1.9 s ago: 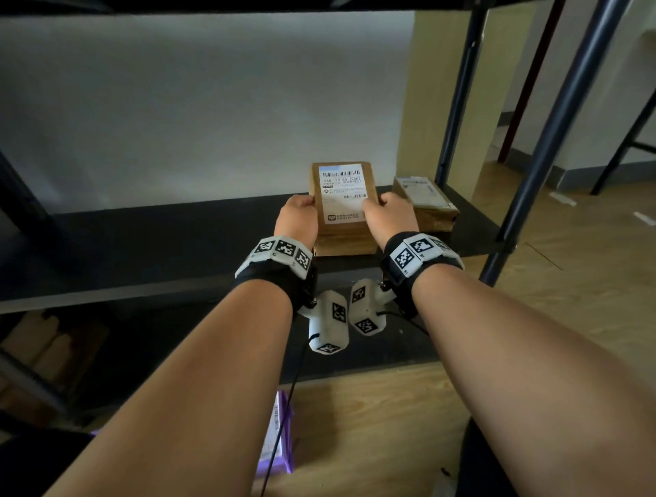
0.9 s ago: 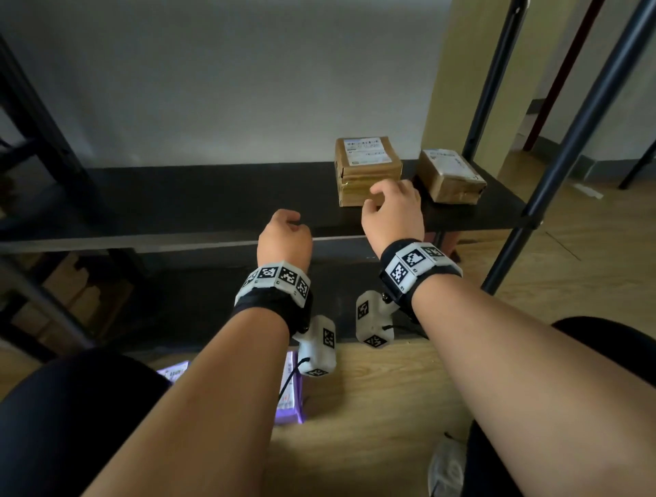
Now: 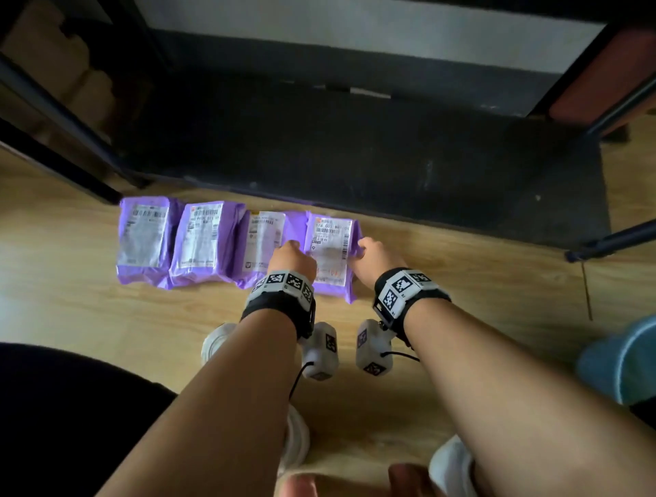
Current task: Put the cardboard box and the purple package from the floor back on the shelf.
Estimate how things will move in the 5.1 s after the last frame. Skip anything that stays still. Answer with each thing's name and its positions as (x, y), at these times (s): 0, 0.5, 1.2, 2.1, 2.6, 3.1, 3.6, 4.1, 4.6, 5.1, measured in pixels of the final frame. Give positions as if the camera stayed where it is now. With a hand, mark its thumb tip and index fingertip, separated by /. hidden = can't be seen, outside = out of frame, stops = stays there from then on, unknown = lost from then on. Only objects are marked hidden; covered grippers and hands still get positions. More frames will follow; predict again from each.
boxy purple package with label: (331, 253) (334, 250) (363, 200) outside outside outside stops
left hand: (298, 259)/(296, 242) (313, 265)/(317, 265) (343, 236)/(337, 221) outside outside outside (232, 219)/(237, 214) (250, 250)/(248, 253) (248, 254)/(242, 255) (239, 261)/(237, 256)
right hand: (351, 255)/(354, 254) (344, 264)/(347, 265) (413, 231)/(419, 194) outside outside outside (304, 209)/(295, 194) (304, 254)/(304, 255) (304, 260)/(306, 257) (308, 238)/(304, 234)

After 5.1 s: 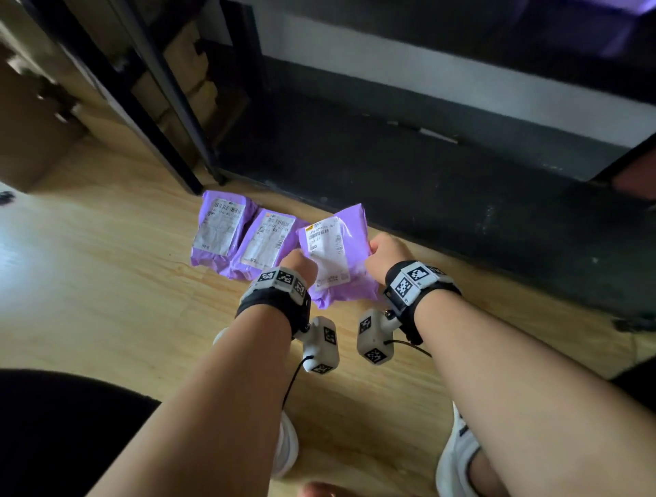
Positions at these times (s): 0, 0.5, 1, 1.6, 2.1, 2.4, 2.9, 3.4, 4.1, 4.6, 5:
wide purple package with label: (335, 255) (319, 177) outside outside outside stops
purple package with label: (265, 243) (265, 243) (265, 243) (265, 243) (265, 243) (265, 243) (265, 243) (276, 246) (275, 223) (203, 92) outside
left hand: (308, 266)/(303, 261) (275, 215)/(276, 206) outside outside outside (207, 126)/(216, 104) (235, 265)/(241, 245) (247, 272)/(252, 272) (255, 260)/(259, 254) (175, 171)/(175, 158) outside
right hand: (374, 257)/(368, 253) (395, 194)/(381, 182) outside outside outside (332, 68)/(313, 73) (299, 247)/(295, 238) (296, 271)/(295, 273) (303, 243)/(300, 246) (256, 138)/(252, 119) outside

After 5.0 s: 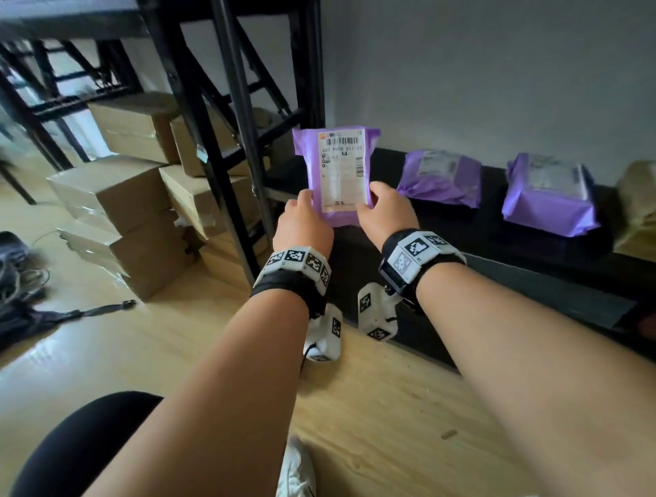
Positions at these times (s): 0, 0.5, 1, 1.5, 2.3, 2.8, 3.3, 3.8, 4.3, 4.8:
purple package with label: (339, 172) (361, 149) (362, 158) (370, 155) stops
purple package with label: (286, 348) (286, 348) (286, 348) (286, 348) (286, 348) (285, 306) (276, 294) (262, 217) (296, 97) (297, 81)
left hand: (314, 213)/(314, 194) (335, 158)/(336, 150) (326, 178)/(327, 157) (273, 247)/(278, 233) (270, 349)/(264, 344) (288, 352)/(287, 356) (282, 337)/(287, 332) (258, 245)/(261, 238) (280, 152)/(273, 135) (285, 140)/(286, 126)
right hand: (365, 198)/(361, 192) (375, 152)/(373, 151) (374, 164)/(375, 160) (333, 214)/(325, 215) (310, 349)/(309, 340) (315, 351)/(312, 349) (317, 328)/(312, 318) (303, 246)/(301, 233) (326, 151)/(325, 138) (318, 138)/(318, 133)

